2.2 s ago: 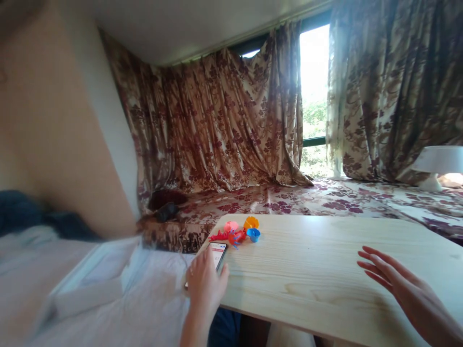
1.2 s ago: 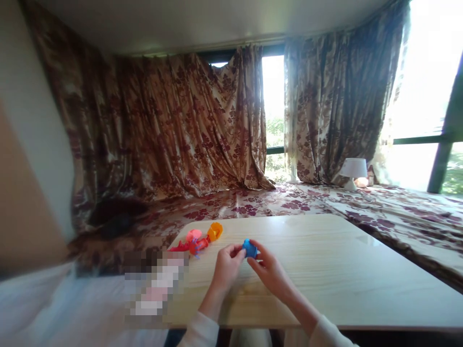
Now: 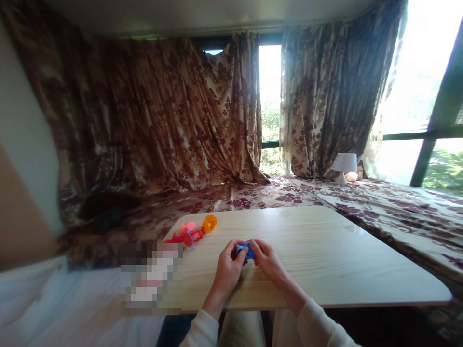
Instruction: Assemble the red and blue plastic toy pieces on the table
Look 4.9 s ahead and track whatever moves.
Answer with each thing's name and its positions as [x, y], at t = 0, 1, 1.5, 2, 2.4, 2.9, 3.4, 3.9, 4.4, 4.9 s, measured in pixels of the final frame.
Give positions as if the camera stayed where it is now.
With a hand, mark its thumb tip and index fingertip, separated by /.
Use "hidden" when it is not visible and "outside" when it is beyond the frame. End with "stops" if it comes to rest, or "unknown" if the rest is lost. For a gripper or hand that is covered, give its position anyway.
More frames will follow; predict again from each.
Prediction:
blue plastic toy piece: [246, 252] [239, 249] [236, 249] [240, 258] [247, 256] [251, 257] stops
round red plastic toy piece: [192, 237] [192, 237] [192, 237] [193, 237] [194, 237] [235, 252] [236, 250] [233, 251] stops
left hand: [249, 248]/[246, 246] [242, 243]/[243, 252] [240, 240]/[243, 246] [184, 233]/[189, 223] [191, 242]/[198, 231] [237, 262]/[237, 235] [239, 258]/[238, 253] stops
right hand: [250, 240]/[246, 248] [247, 243]/[243, 246] [243, 255]/[238, 250] [245, 253]/[239, 253] [242, 256]/[239, 247] [244, 256]/[237, 250] [245, 253]/[240, 252] [244, 252]/[241, 254] [248, 250]/[245, 252] [243, 254]/[238, 254]

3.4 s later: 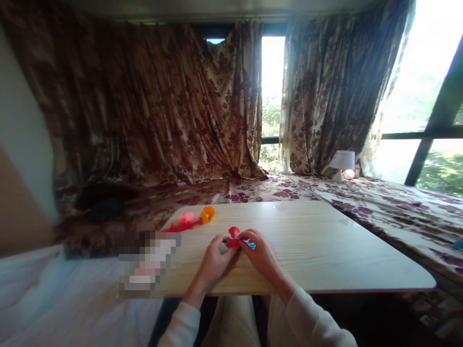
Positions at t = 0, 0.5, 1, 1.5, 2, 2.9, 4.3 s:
round red plastic toy piece: [233, 239] [230, 240] [231, 240] [229, 240] [229, 240] [221, 236] [227, 240]
left hand: [235, 246]/[235, 242] [237, 244]/[235, 244] [236, 245]/[235, 244] [234, 247]/[234, 243] [235, 245]/[237, 244] [223, 239]/[225, 236] [231, 245]/[233, 244]
right hand: [241, 242]/[237, 240] [240, 241]/[237, 243] [244, 239]/[241, 241] [240, 243]/[235, 243] [240, 242]/[238, 247] [245, 247]/[244, 252] [236, 242]/[233, 245]

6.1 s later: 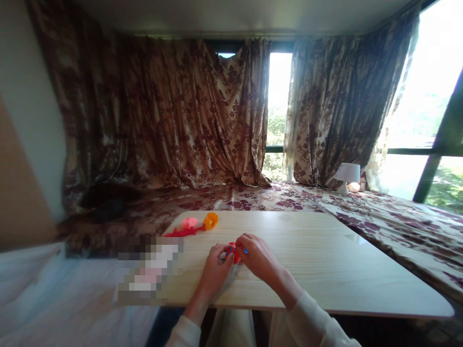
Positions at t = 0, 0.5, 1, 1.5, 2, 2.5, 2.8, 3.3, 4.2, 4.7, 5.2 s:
left hand: [233, 253]/[236, 250] [235, 253]/[237, 252] [231, 250]/[236, 250] [230, 249]/[233, 248] [233, 251]/[237, 248] [230, 250]/[233, 246] [227, 249]/[230, 245] [226, 248]/[229, 243] [232, 252]/[234, 249] [232, 251]/[234, 258] [232, 251]/[234, 256]
right hand: [239, 247]/[236, 251] [238, 249]/[238, 254] [238, 252]/[236, 256] [237, 246]/[234, 250] [238, 249]/[234, 252] [246, 245]/[242, 248] [252, 247]/[246, 255] [248, 253]/[248, 261] [240, 250]/[238, 255] [239, 250]/[237, 254] [242, 249]/[236, 251]

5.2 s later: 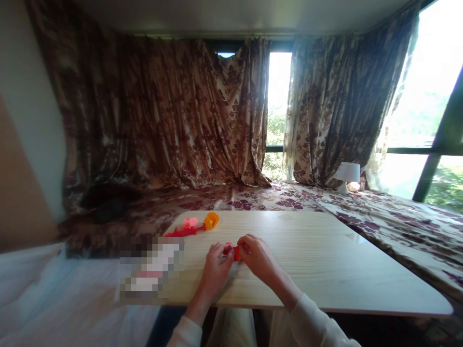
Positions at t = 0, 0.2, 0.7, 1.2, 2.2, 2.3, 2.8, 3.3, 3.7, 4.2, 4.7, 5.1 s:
left hand: [232, 250]/[235, 255] [231, 249]/[233, 254] [227, 246]/[229, 247] [230, 247]/[233, 247] [237, 253]/[238, 258] [236, 252]/[238, 257] [233, 251]/[236, 253] [233, 251]/[236, 255] [234, 252]/[237, 256] [228, 249]/[232, 249] [229, 248]/[232, 246] [233, 251]/[231, 242]
right hand: [242, 248]/[237, 250] [247, 241]/[242, 242] [247, 254]/[247, 261] [248, 252]/[248, 257] [240, 249]/[238, 256] [240, 248]/[238, 255] [240, 249]/[237, 253] [241, 250]/[237, 256] [240, 250]/[235, 253] [251, 243]/[246, 246] [249, 251]/[249, 262] [244, 248]/[238, 246]

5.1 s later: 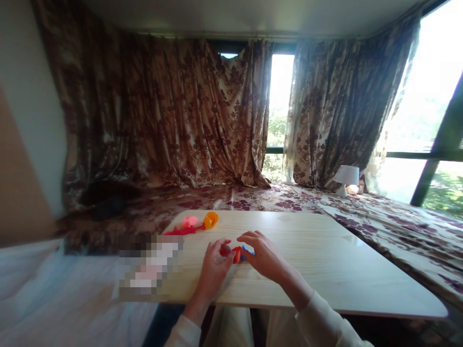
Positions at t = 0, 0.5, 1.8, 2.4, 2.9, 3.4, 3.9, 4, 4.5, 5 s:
blue plastic toy piece: [246, 252] [248, 251] hidden [243, 256] [243, 250] [245, 254] [243, 253] [243, 253] [236, 252] [237, 255]
left hand: [232, 251]/[230, 242] [234, 251]/[234, 252] [231, 249]/[231, 254] [229, 248]/[230, 251] [230, 250]/[232, 252] [227, 247]/[227, 249] [225, 247]/[227, 248] [225, 247]/[226, 247] [233, 253]/[235, 255] [236, 253]/[235, 257]
right hand: [243, 248]/[237, 246] [244, 250]/[237, 245] [239, 247]/[236, 251] [240, 245]/[234, 247] [239, 247]/[234, 250] [253, 249]/[245, 253] [248, 257]/[246, 263] [248, 255]/[247, 264] [237, 250]/[229, 253] [242, 251]/[235, 257]

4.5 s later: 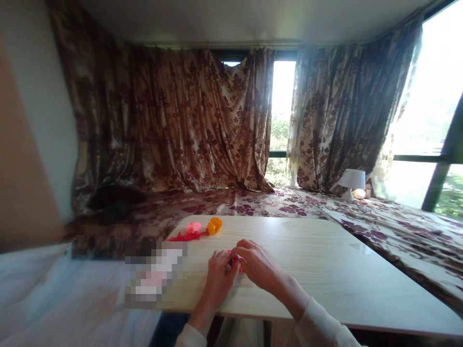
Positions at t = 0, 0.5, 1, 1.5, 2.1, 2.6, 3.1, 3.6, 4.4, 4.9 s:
round red plastic toy piece: [235, 262] [235, 259] [236, 261] [236, 261] [237, 263] [237, 263] [237, 262] [238, 262] [235, 261] [228, 255]
left hand: [237, 260]/[239, 262] [240, 260]/[239, 264] [237, 260]/[239, 264] [237, 259]/[240, 263] [235, 259]/[239, 262] [237, 259]/[240, 264] [233, 258]/[238, 259] [235, 259]/[240, 261] [230, 256]/[233, 256] [223, 251]/[225, 252]
right hand: [242, 257]/[234, 260] [247, 259]/[240, 264] [245, 257]/[243, 263] [244, 257]/[241, 265] [244, 259]/[240, 262] [245, 258]/[241, 263] [245, 253]/[241, 258] [244, 258]/[239, 263] [252, 261]/[249, 272] [259, 263]/[254, 271]

